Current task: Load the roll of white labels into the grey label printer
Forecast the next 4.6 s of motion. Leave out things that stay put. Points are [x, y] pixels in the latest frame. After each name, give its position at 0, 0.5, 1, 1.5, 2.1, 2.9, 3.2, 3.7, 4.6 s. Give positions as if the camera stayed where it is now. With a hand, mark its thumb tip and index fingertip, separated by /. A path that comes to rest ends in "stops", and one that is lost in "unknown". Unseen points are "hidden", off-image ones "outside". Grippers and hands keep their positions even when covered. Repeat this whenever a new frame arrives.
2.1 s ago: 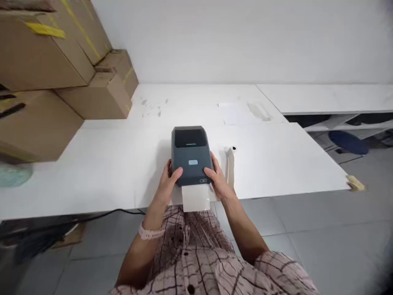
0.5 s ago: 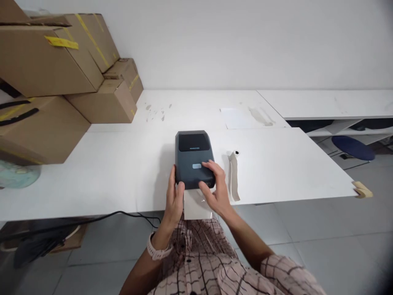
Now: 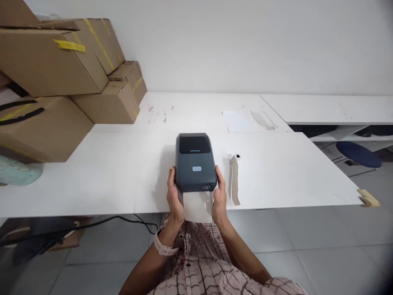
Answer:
grey label printer: [196, 162] [196, 155] [194, 144] [195, 142] [195, 142] [195, 145] [195, 142] stops
wide roll of white labels: hidden [193, 157] [193, 157] [193, 157] [225, 145] [224, 150] stops
small narrow white paper roll: [236, 159] [236, 159] [236, 159] [236, 159] [236, 159] [247, 167] [192, 157] [189, 160] [192, 160]
right hand: [216, 187]/[218, 168] [215, 158]/[223, 131] [199, 109]/[207, 85] [187, 167]/[177, 142] [225, 150]/[220, 125] [243, 168]/[233, 158] [193, 161]/[186, 153] [198, 185]/[187, 176] [218, 181]/[210, 157]

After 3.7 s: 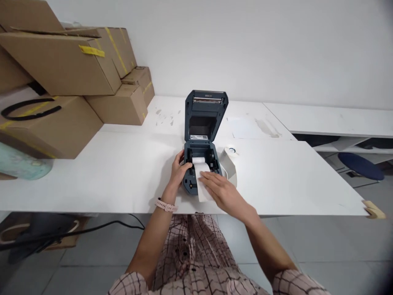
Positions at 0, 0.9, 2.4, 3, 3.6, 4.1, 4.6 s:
grey label printer: [203, 146] [203, 144] hidden [205, 164] stops
left hand: [191, 163]/[186, 149] [198, 169]/[186, 151] [187, 186]/[179, 184] [211, 199]/[207, 210] [184, 183]/[182, 169] [180, 182]/[182, 167] [207, 192]/[182, 171]
right hand: [207, 186]/[195, 178] [231, 183]/[222, 159] unknown

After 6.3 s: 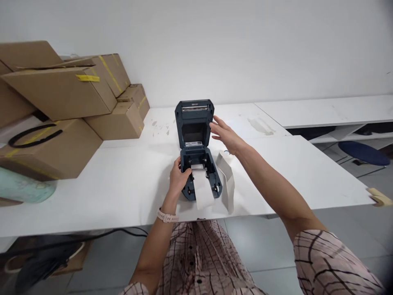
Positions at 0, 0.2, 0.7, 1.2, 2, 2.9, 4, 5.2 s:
grey label printer: [197, 152] [198, 152] [196, 152] [196, 152] [197, 153] [196, 151] [196, 153] [200, 170]
wide roll of white labels: [223, 157] [223, 157] [223, 157] [223, 157] [226, 155] [194, 165] [198, 166] [198, 166]
small narrow white paper roll: [197, 167] [197, 167] [205, 172] [238, 172] hidden [242, 173] stops
left hand: [191, 169]/[182, 157] [189, 169]/[180, 155] [184, 169]/[175, 154] [186, 169]/[176, 154] [185, 169]/[178, 155] [184, 167]/[180, 156] [197, 193]/[181, 177] [191, 187]/[182, 176]
right hand: [209, 124]/[211, 116] [201, 146]/[194, 143] [207, 176]/[194, 169] [242, 176]/[236, 167] [227, 161]/[218, 149] [195, 191]/[188, 173] [217, 93]/[209, 92] [213, 180]/[221, 164]

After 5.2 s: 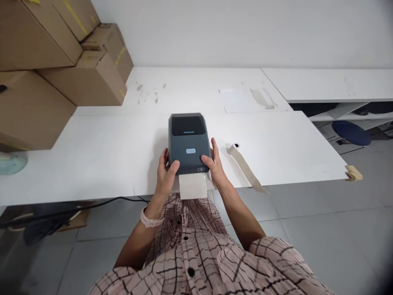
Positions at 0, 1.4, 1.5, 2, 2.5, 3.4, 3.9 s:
grey label printer: [189, 144] [190, 145] [189, 144] [190, 137] [187, 122] [188, 123] [188, 126]
wide roll of white labels: [186, 139] [186, 139] [186, 139] [186, 139] [186, 139] [197, 130] [221, 125]
left hand: [178, 162]/[169, 150] [178, 169]/[166, 153] [174, 169]/[166, 152] [162, 142]/[162, 128] [174, 145]/[169, 131] stops
right hand: [202, 155]/[213, 138] [203, 168]/[215, 148] [206, 168]/[215, 149] [211, 136]/[214, 113] [195, 57]/[203, 52] [204, 139]/[180, 102] [221, 129]/[214, 106]

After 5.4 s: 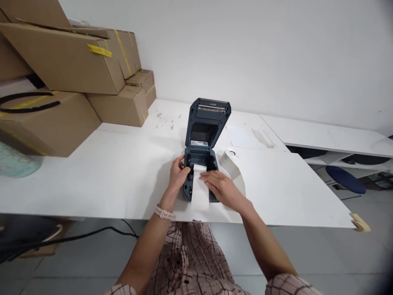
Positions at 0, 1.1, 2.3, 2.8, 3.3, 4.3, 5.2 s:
grey label printer: [203, 151] [203, 150] [208, 153] [204, 170] [203, 172] [207, 171] [204, 151]
left hand: [189, 169]/[186, 156] [195, 168]/[187, 152] [196, 196]/[174, 177] [201, 179]/[186, 166] [191, 201]/[184, 200] [190, 189]/[183, 172] [193, 168]/[187, 150]
right hand: [206, 180]/[197, 179] [210, 203]/[201, 197] [246, 91]/[220, 97] [216, 181]/[222, 165] [215, 182]/[220, 166] [226, 194]/[231, 175] [205, 150]/[199, 148]

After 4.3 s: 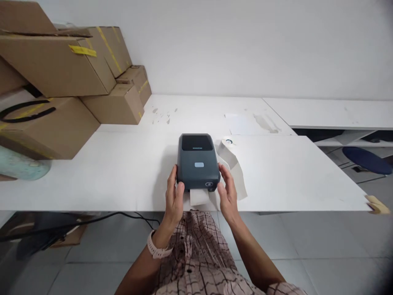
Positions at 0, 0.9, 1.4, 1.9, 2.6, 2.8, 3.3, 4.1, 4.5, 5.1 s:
grey label printer: [198, 161] [198, 142] [197, 142] [195, 142] [196, 143] [196, 141] [198, 139] [197, 139] [197, 139] [198, 161]
wide roll of white labels: [227, 147] [227, 147] [227, 147] [227, 147] [227, 141] [205, 141] [192, 155] [195, 154] [195, 154] hidden
small narrow white paper roll: [195, 161] [195, 161] [219, 161] [254, 158] [243, 159] [238, 160] stops
left hand: [181, 180]/[175, 164] [187, 160]/[180, 142] [183, 161]/[179, 142] [183, 161]/[181, 144] [184, 162]/[177, 142] [183, 161]/[176, 143] [183, 160]/[173, 143] [184, 155]/[177, 145] [191, 179]/[176, 167] [175, 172]/[166, 161]
right hand: [218, 183]/[223, 164] [197, 141]/[191, 139] [225, 170]/[207, 159] [253, 162]/[251, 148] [224, 141]/[220, 136] [207, 150]/[202, 137] [191, 166]/[186, 152] [186, 206]/[183, 176] [216, 133]/[211, 118] [211, 169]/[210, 155]

